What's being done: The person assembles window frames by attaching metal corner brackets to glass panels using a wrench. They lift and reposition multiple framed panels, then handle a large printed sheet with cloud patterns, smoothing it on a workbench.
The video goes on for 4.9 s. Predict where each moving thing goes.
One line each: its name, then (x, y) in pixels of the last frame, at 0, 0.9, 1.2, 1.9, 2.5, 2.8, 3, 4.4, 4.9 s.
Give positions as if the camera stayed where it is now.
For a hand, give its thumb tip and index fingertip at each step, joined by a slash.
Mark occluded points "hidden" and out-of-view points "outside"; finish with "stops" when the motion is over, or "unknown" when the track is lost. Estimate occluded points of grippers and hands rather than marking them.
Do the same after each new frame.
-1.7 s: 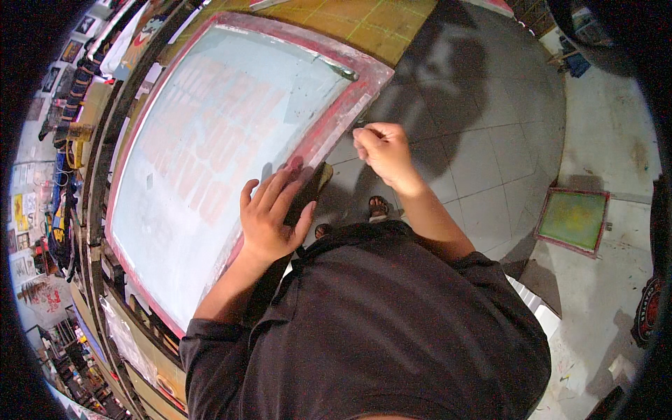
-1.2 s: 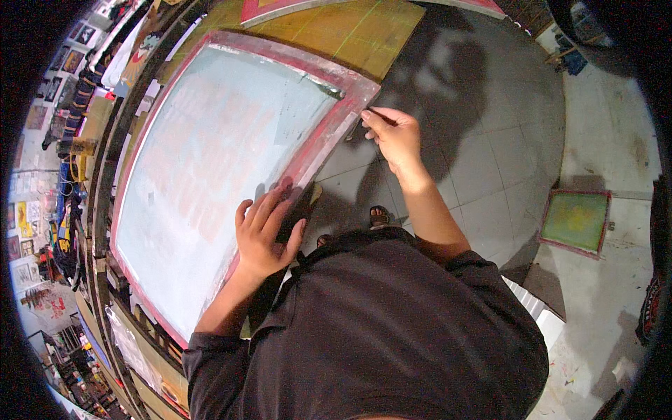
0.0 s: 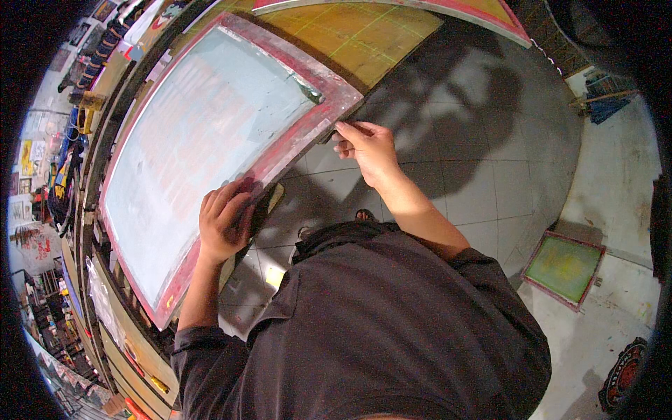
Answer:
right hand: (339, 125)/(336, 129) (339, 128)/(338, 130) (340, 128)/(336, 128) (374, 126)/(365, 116) (399, 117)/(389, 113) (402, 115)/(400, 106) (400, 65)/(397, 61) (357, 24)/(358, 27) (361, 35)/(354, 23)

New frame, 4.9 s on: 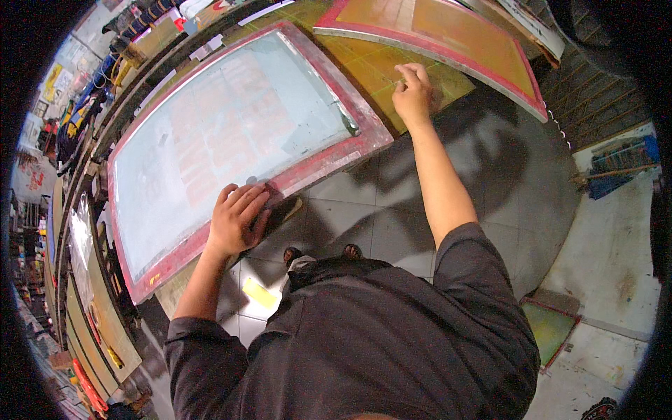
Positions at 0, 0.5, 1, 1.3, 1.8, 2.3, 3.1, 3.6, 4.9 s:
pale blue printing screen with red frame: (223, 139) (223, 139) (223, 139) (223, 139) (243, 148) (257, 155) (195, 72) (307, 86) (336, 98)
left hand: (263, 212)/(266, 192) (260, 241)/(246, 215) (179, 282)/(161, 280) (157, 291)/(142, 292) (135, 284)/(138, 282) (132, 264)/(137, 257) (56, 352)/(60, 362) outside outside
right hand: (400, 82)/(397, 69) (410, 78)/(410, 68) (406, 76)/(410, 68) (414, 77)/(417, 72) (375, 78)/(380, 81) (357, 84)/(385, 82) (316, 414)/(337, 413) unknown

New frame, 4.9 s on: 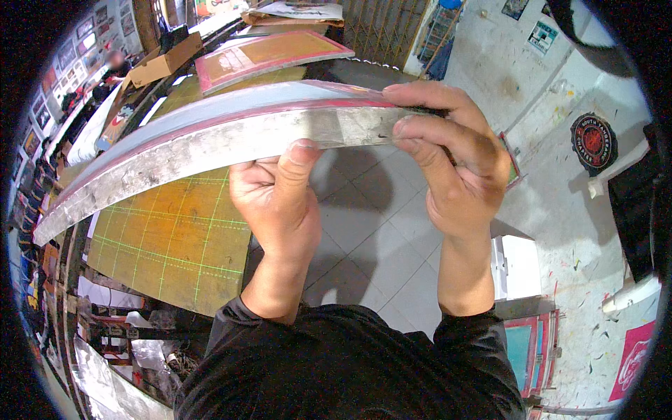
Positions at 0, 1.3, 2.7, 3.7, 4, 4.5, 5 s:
pale blue printing screen with red frame: (247, 110) (252, 109) (205, 177) (196, 203) (196, 196) (202, 197) (203, 185)
left hand: (303, 140)/(281, 112) (289, 154)/(271, 124) (294, 236)/(282, 223) (160, 344)/(167, 337) (159, 341)/(169, 342) (152, 340)/(159, 339) (139, 343)/(146, 339)
right hand: (400, 138)/(401, 125) (442, 155)/(426, 143) (473, 143)/(462, 124) (331, 122)/(330, 120) (275, 83)/(274, 84) (275, 71)/(275, 71) (280, 111)/(296, 121)

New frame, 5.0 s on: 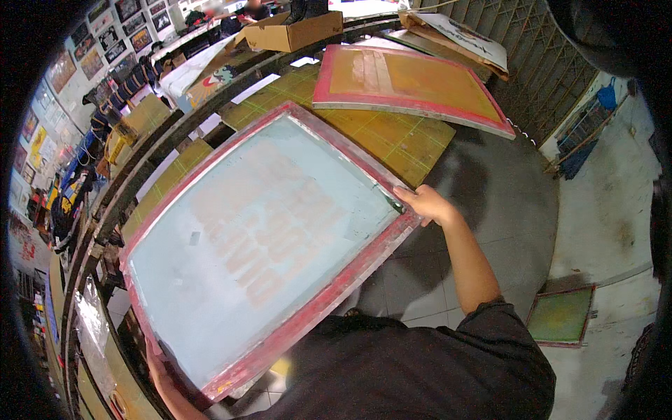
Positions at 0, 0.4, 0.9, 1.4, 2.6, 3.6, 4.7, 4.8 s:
pale blue printing screen with red frame: (262, 236) (246, 216) (408, 212) (531, 316) (546, 285) (554, 277) stops
left hand: (143, 337)/(152, 329) (117, 313)/(118, 302) (180, 185)/(191, 166) (411, 203)/(410, 207) (468, 246)/(459, 246) (472, 273)/(469, 273) (397, 344)/(395, 348) (396, 338)/(394, 343)
right hand: (395, 189)/(409, 203) (399, 193)/(406, 213) (477, 357)/(483, 339) (557, 392)/(557, 388) (544, 302)/(547, 306) (534, 297)/(537, 290) (495, 246)/(495, 243) (494, 244)/(494, 242)

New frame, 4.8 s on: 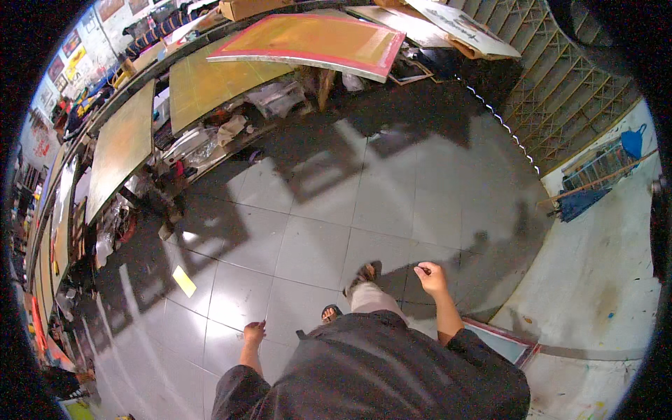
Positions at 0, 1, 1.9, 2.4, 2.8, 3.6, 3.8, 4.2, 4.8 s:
orange printing screen with red frame: (313, 40) (313, 40) (313, 40) (313, 40) (313, 40) (317, 62) (320, 71) (320, 68) (318, 53)
left hand: (265, 321)/(264, 325) (368, 88)/(357, 67) (261, 68)/(251, 59) (259, 80)/(260, 70) (229, 94)/(229, 91) (215, 66)/(215, 60) (212, 68)/(210, 71) (206, 62)/(204, 66) (189, 79)/(183, 84)
right hand: (416, 269)/(420, 266) (407, 128)/(408, 128) (425, 82)/(431, 85) (424, 82)/(431, 85) (428, 83)/(433, 87) (424, 87)/(430, 91) (421, 90)/(429, 98) (414, 90)/(426, 104) (423, 97)/(428, 105)

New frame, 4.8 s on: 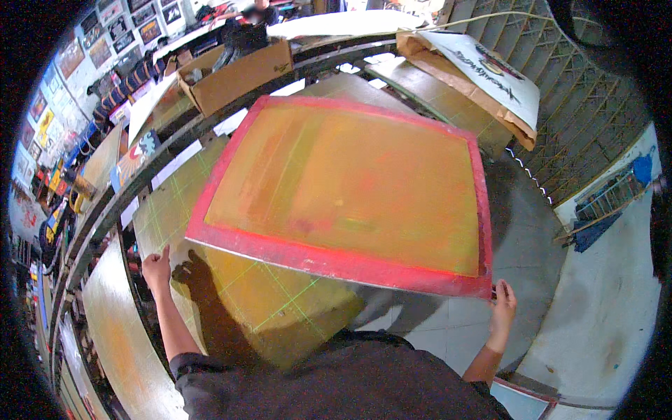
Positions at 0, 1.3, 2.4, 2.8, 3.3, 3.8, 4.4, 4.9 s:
orange printing screen with red frame: (346, 184) (366, 191) (358, 156) (465, 216) (514, 352) (535, 364) (528, 367) (529, 384)
left hand: (166, 251)/(161, 259) (157, 235)/(156, 238) (187, 156)/(201, 138) (509, 212)/(520, 220) (552, 357)/(550, 354) (568, 369)/(561, 373) (566, 335)/(561, 337) (566, 364)/(559, 366)
right hand: (500, 284)/(499, 281) (500, 281)/(497, 277) (476, 294)/(472, 292) (467, 339)/(464, 336) (512, 412)/(539, 394) (524, 417)/(545, 411) outside outside

